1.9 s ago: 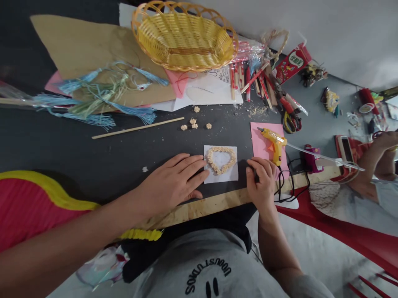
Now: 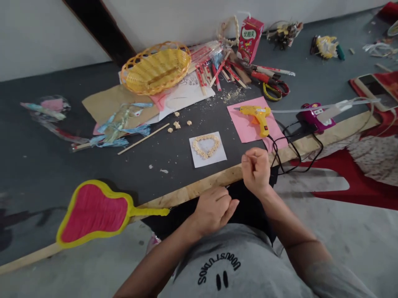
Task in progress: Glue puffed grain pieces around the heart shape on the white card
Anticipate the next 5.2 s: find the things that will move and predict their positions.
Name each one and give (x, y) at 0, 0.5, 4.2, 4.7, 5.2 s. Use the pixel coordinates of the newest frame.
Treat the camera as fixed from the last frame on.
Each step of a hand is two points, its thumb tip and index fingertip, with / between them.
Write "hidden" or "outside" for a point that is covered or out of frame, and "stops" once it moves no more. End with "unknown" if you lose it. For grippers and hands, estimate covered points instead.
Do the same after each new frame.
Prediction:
left hand: (234, 200)/(227, 212) (228, 188)/(235, 184) (161, 215)/(160, 216) unknown
right hand: (244, 157)/(245, 155) (227, 142)/(222, 137) (257, 124)/(265, 122) (260, 120)/(265, 118) (190, 183)/(177, 170)

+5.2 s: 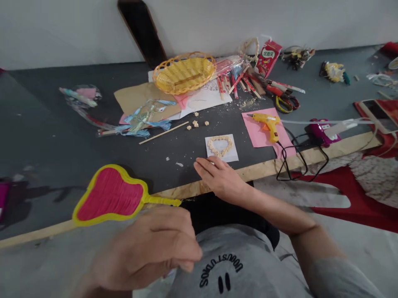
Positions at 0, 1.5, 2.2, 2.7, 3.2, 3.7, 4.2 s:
left hand: (196, 255)/(206, 258) (220, 184)/(222, 173) (214, 174)/(216, 164) (213, 176)/(215, 166) (213, 176)/(215, 166) (209, 172)/(213, 165) (206, 154)/(212, 156)
right hand: (205, 176)/(195, 163) (238, 186)/(233, 187) (246, 157)/(239, 154) (227, 153)/(224, 153) (223, 163)/(224, 164) (224, 168)/(225, 173) (222, 155)/(217, 153)

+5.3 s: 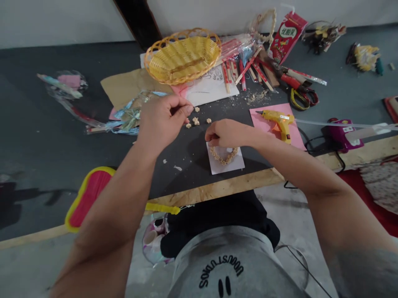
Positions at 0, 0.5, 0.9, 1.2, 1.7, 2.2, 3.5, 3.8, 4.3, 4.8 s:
white card with grain heart: (225, 155) (216, 143) (216, 141) (216, 140) (214, 140) (217, 140) (215, 140) (215, 140) (216, 144) (217, 155)
left hand: (191, 107)/(192, 110) (200, 126)/(202, 126) (198, 142)/(202, 135) (195, 151)/(200, 145) (200, 113)/(209, 109) (207, 134)/(209, 128) (195, 145)/(202, 142) (201, 163)/(205, 153) (205, 176)/(206, 163) (207, 183)/(207, 175)
right hand: (212, 143)/(210, 143) (212, 128)/(208, 131) (211, 120)/(209, 123) (212, 117)/(209, 122) (203, 118)/(206, 120) (206, 107)/(211, 110) (330, 167)/(321, 166) (283, 238)/(266, 221) (285, 134)/(287, 128) (281, 130)/(286, 127)

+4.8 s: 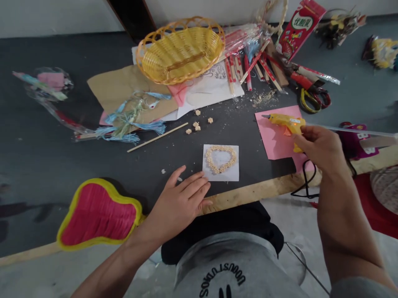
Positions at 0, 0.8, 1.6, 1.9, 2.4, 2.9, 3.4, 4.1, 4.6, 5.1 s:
yellow hot glue gun: (290, 125) (260, 134) (260, 133) (258, 135) (257, 135) (257, 135) (256, 136) (256, 136) stops
left hand: (210, 197)/(211, 186) (206, 161)/(209, 158) (204, 157)/(205, 153) (206, 160)/(211, 157) (208, 164)/(211, 160) (213, 170)/(217, 169) (211, 170)/(217, 170) (205, 159)/(210, 157) stops
right hand: (290, 136)/(295, 132) (256, 155)/(261, 142) (257, 152)/(259, 140) (255, 154)/(257, 141) (254, 153)/(255, 140) (253, 154)/(255, 140) (254, 154)/(256, 142) (253, 154)/(256, 140) (252, 155)/(254, 141) (251, 154)/(252, 141)

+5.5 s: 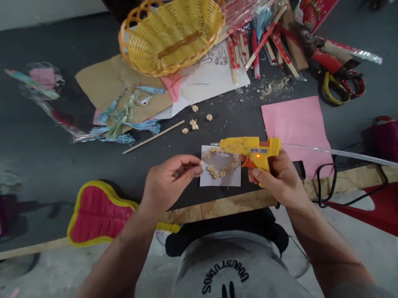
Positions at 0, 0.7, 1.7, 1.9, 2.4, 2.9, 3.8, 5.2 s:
yellow hot glue gun: (253, 150) (247, 165) (248, 166) (248, 167) (248, 168) (250, 167) (253, 173) (297, 121)
small puffed grain piece: (202, 166) (200, 165) (200, 167) (199, 168) (198, 169) (199, 168) (197, 174) (201, 172)
left hand: (201, 167)/(199, 163) (196, 169)/(190, 153) (197, 171)/(187, 154) (197, 170)/(186, 154) (197, 171)/(183, 156) (198, 171)/(183, 157) (198, 180)/(186, 162) (201, 176)/(182, 161)
right hand: (252, 168)/(258, 153) (253, 180)/(249, 167) (251, 183)/(248, 168) (252, 183)/(249, 169) (251, 185)/(249, 169) (256, 183)/(251, 171) (259, 194)/(256, 173) (205, 178)/(200, 174)

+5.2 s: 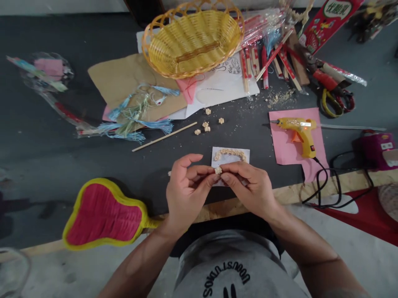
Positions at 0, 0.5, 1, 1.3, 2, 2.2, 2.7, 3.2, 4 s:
small puffed grain piece: (218, 171) (222, 174) (224, 179) (240, 169) (224, 171) stops
left hand: (217, 174)/(199, 160) (215, 179)/(210, 161) (217, 183)/(200, 157) (209, 190)/(215, 182) (223, 204)/(226, 190) (220, 202)/(227, 191) (220, 201)/(225, 192) (222, 202)/(226, 190) (201, 184)/(218, 172)
right hand: (223, 176)/(217, 173) (221, 180)/(221, 173) (226, 181)/(222, 180) (243, 172)/(238, 170) (227, 174)/(225, 171) (227, 174)/(225, 172) (225, 172)/(225, 170) (225, 172)/(225, 173) (227, 172)/(230, 174)

